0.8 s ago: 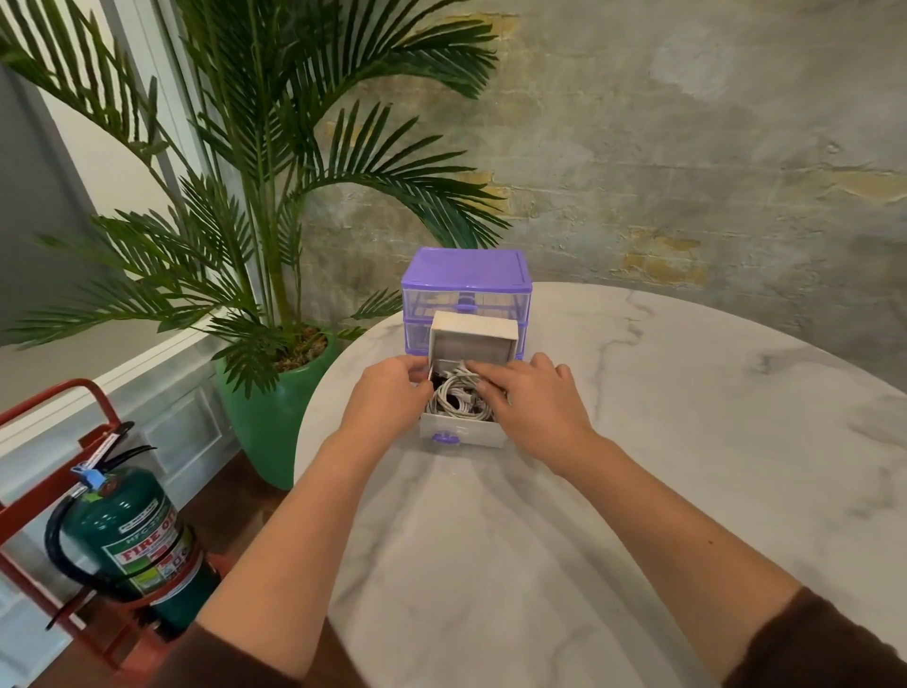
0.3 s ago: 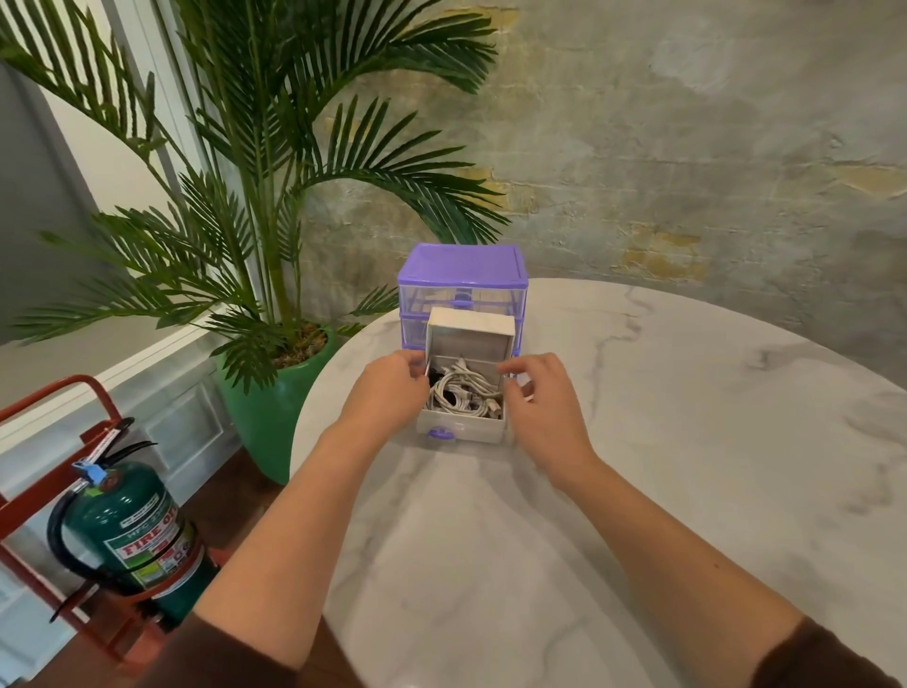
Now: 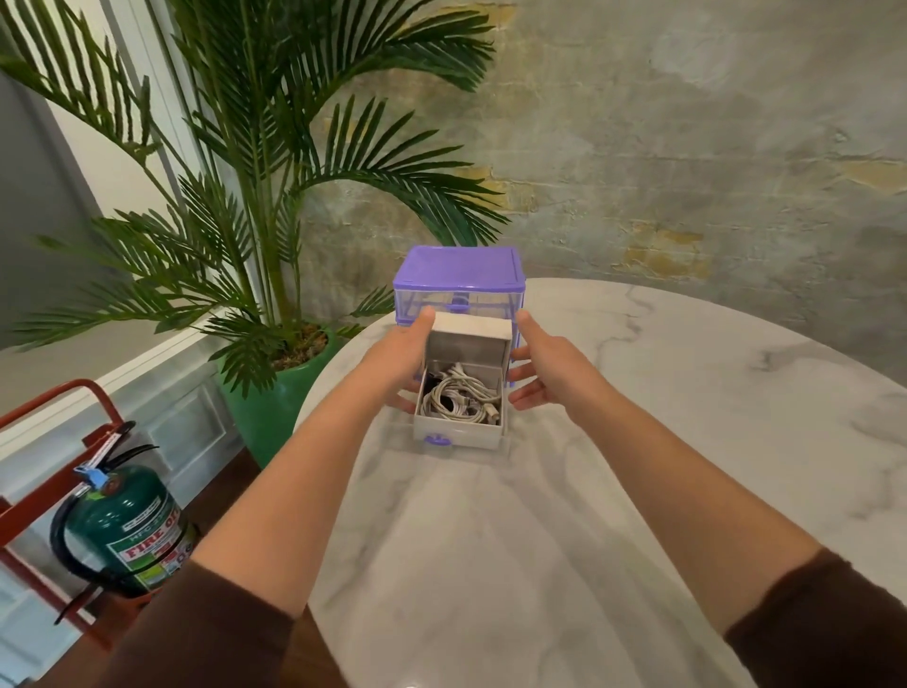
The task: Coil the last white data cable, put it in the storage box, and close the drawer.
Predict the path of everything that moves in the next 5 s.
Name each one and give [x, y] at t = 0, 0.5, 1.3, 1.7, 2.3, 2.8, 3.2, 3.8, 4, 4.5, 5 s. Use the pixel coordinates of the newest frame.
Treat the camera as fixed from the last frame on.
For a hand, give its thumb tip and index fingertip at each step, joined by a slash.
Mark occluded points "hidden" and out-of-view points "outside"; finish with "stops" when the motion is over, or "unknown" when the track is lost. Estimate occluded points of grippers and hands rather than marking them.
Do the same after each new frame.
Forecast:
left hand: [431, 307]/[434, 336] [434, 316]/[427, 333] [438, 328]/[445, 336] [428, 360]/[438, 325] [440, 375]/[429, 340] [436, 373]/[427, 328] [438, 376]/[427, 332] [446, 385]/[424, 343] [453, 383]/[437, 347] [450, 405]/[438, 355] [449, 403]/[437, 353]
right hand: [517, 314]/[507, 361] [494, 320]/[505, 347] [489, 316]/[489, 359] [483, 376]/[489, 387] [488, 395]/[495, 385] [487, 403]/[504, 382] [494, 405]/[502, 383] [494, 373]/[497, 371] [499, 374]/[504, 345] [491, 389]/[500, 357] [495, 394]/[501, 363]

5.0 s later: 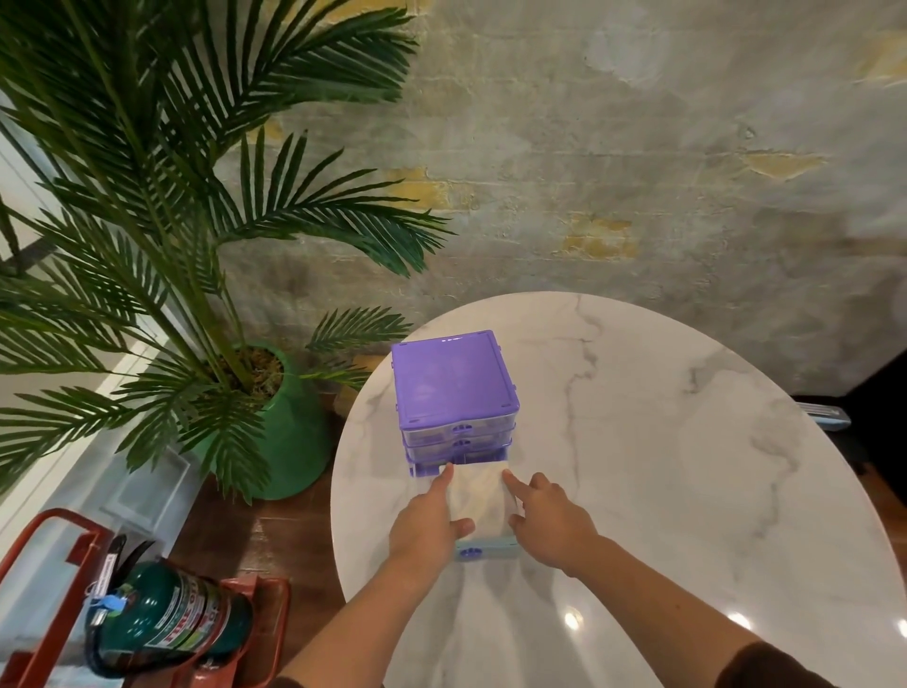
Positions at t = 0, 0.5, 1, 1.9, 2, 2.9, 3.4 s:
white lidded storage box: [480, 502] [477, 504] [477, 501] [469, 500] [466, 501] [460, 504] [461, 506]
left hand: [471, 516]/[445, 459] [472, 513]/[449, 471] [477, 544]/[464, 502] [461, 515]/[436, 474] [455, 514]/[432, 474] stops
right hand: [510, 506]/[504, 463] [513, 508]/[498, 478] [515, 590]/[503, 545] [505, 514]/[496, 477] [502, 517]/[492, 479] [491, 519]/[487, 484] [494, 515]/[489, 480]

